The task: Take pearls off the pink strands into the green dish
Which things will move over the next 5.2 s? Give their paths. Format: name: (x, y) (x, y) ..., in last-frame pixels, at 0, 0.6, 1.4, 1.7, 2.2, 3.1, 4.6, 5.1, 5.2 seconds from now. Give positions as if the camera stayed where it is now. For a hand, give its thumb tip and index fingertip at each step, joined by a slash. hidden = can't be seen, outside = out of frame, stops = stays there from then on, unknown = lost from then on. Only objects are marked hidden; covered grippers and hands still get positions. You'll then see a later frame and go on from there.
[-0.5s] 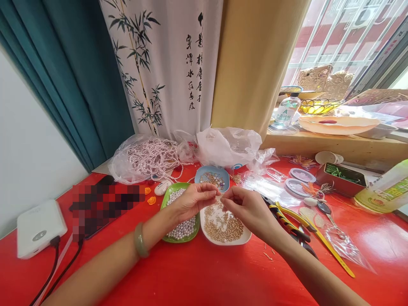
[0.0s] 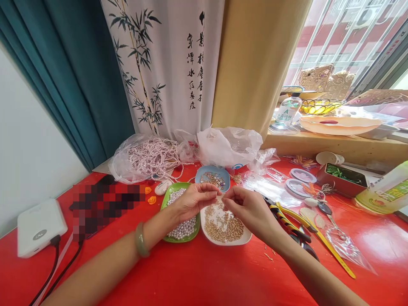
left hand: (217, 196)/(216, 191) (218, 193)/(217, 190) (218, 193)/(216, 191) (217, 192)/(215, 190) (215, 183)/(212, 183) (169, 153)/(170, 150) (218, 184)/(215, 185) (222, 191)/(220, 192) (222, 193)/(220, 191)
right hand: (227, 201)/(226, 207) (226, 200)/(225, 206) (220, 196)/(221, 202) (220, 196)/(221, 194) (222, 197)/(222, 200) (229, 194)/(226, 199) (227, 190)/(223, 188) (225, 197)/(223, 201) (229, 195)/(227, 198)

